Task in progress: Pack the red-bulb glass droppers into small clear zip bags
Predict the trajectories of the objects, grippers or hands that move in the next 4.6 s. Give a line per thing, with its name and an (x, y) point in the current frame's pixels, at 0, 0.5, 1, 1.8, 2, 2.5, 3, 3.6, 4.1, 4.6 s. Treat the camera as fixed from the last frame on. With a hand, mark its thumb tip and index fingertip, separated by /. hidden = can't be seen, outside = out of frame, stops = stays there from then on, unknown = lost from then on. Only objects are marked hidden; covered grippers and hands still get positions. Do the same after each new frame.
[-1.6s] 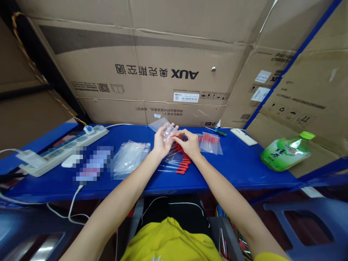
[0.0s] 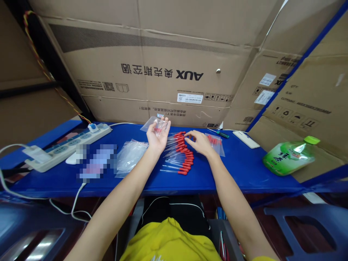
clear zip bag: (155, 126) (150, 126) (145, 123) (166, 129) (166, 129) (167, 130) (164, 130) (154, 124) (146, 118) (151, 121)
red-bulb glass dropper: hidden (178, 144) (178, 142) (171, 133) (171, 132) (171, 133) hidden hidden hidden hidden
red-bulb glass dropper: hidden hidden hidden hidden hidden hidden hidden (177, 149) (178, 143) (183, 129)
left hand: (157, 123)/(157, 118) (146, 120)/(149, 114) (144, 118)/(145, 112) (172, 127)/(174, 124) (171, 127)/(174, 124) (174, 129)/(175, 123) (170, 127)/(171, 123) (157, 122)/(157, 116) (149, 116)/(145, 106) (155, 120)/(150, 111)
right hand: (186, 139)/(184, 138) (185, 145)/(183, 145) (184, 142)/(182, 143) (177, 136)/(177, 137) (178, 137)/(174, 136) (179, 136)/(176, 134) (179, 138)/(173, 132) (184, 152)/(183, 148) (184, 141)/(185, 140) (190, 131)/(192, 132)

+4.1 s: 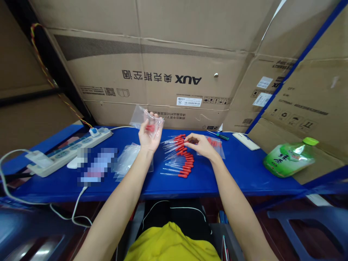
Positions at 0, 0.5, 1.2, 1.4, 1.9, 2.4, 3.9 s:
clear zip bag: (147, 122) (151, 125) (162, 128) (164, 128) (166, 128) (156, 130) (165, 131)
red-bulb glass dropper: (178, 146) (183, 132) (172, 136) (171, 135) (172, 135) hidden hidden
red-bulb glass dropper: hidden hidden hidden hidden hidden (177, 150) (173, 135)
left hand: (150, 120)/(145, 110) (156, 124)/(151, 115) (171, 129)/(169, 119) (174, 130)/(171, 120) (176, 131)/(173, 121) (164, 128)/(161, 122) (174, 131)/(173, 123)
right hand: (184, 144)/(185, 143) (190, 135)/(192, 135) (178, 140)/(174, 137) (179, 138)/(178, 138) (179, 140)/(177, 138) (184, 148)/(186, 148) (180, 139)/(178, 137)

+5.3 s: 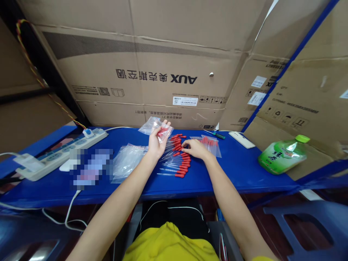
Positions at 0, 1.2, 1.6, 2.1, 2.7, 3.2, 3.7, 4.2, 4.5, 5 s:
clear zip bag: (156, 129) (161, 131) (163, 131) (165, 132) (172, 137) (179, 127) (166, 129) (178, 139) (173, 141) (171, 141)
red-bulb glass dropper: (175, 152) (172, 133) (171, 133) (170, 135) hidden hidden hidden hidden hidden hidden
left hand: (163, 127)/(162, 120) (169, 130)/(167, 122) (171, 131)/(169, 123) (174, 132)/(171, 123) (171, 131)/(180, 134) (179, 133)/(171, 126) (161, 120)/(161, 123) (173, 128)/(173, 126) (177, 133)/(170, 128) (177, 133)/(172, 129)
right hand: (184, 150)/(182, 148) (179, 137)/(178, 137) (179, 136)/(179, 132) (179, 136)/(181, 137) (185, 135)/(185, 133) (187, 113)/(188, 114) (175, 123)/(175, 116) (175, 123)/(176, 126) (173, 128)/(176, 131) (176, 130)/(178, 135)

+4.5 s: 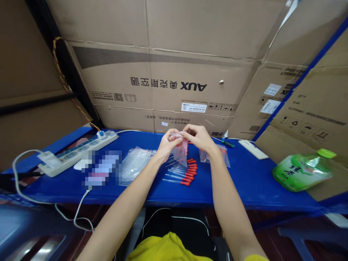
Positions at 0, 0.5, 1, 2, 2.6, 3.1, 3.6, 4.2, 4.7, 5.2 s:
left hand: (184, 139)/(177, 134) (185, 139)/(179, 135) (185, 144)/(179, 135) (183, 136)/(179, 135) (177, 130)/(177, 133) (174, 128)/(175, 133) (178, 131)/(177, 134) (180, 132)/(178, 135) stops
right hand: (181, 134)/(184, 137) (184, 136)/(185, 141) (181, 136)/(183, 140) (185, 135)/(187, 138) (187, 132)/(189, 135) (187, 134)/(187, 129) (182, 137)/(181, 137) stops

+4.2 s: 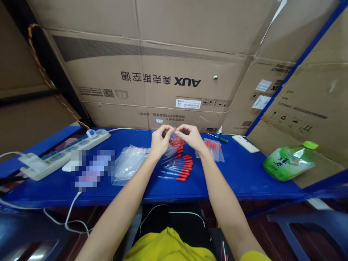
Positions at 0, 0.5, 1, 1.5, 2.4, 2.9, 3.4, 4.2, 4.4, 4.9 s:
clear zip bag: (174, 144) (175, 143) (175, 144) (174, 141) (172, 141) (172, 139) (170, 138) (173, 140) (172, 141) (185, 129)
right hand: (174, 132)/(177, 135) (174, 132)/(177, 135) (174, 133)/(177, 135) (175, 132)/(177, 135) (177, 132)/(177, 133) (180, 128)/(180, 130) (179, 130)/(179, 130) (178, 132)/(178, 134) (176, 132)/(176, 134) (193, 122)/(192, 125)

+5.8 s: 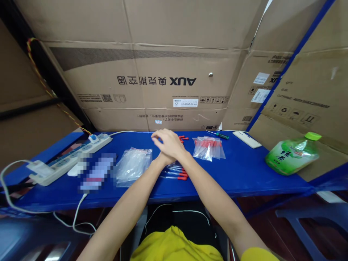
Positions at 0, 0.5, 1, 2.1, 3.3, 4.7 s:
clear zip bag: (132, 164) (130, 164) (152, 127) (167, 136) (172, 133) (157, 132)
right hand: (153, 139)/(152, 139) (143, 151)/(141, 150) (168, 124)/(169, 119) (172, 135)/(171, 136) (180, 135)/(175, 129) (168, 137)/(171, 131)

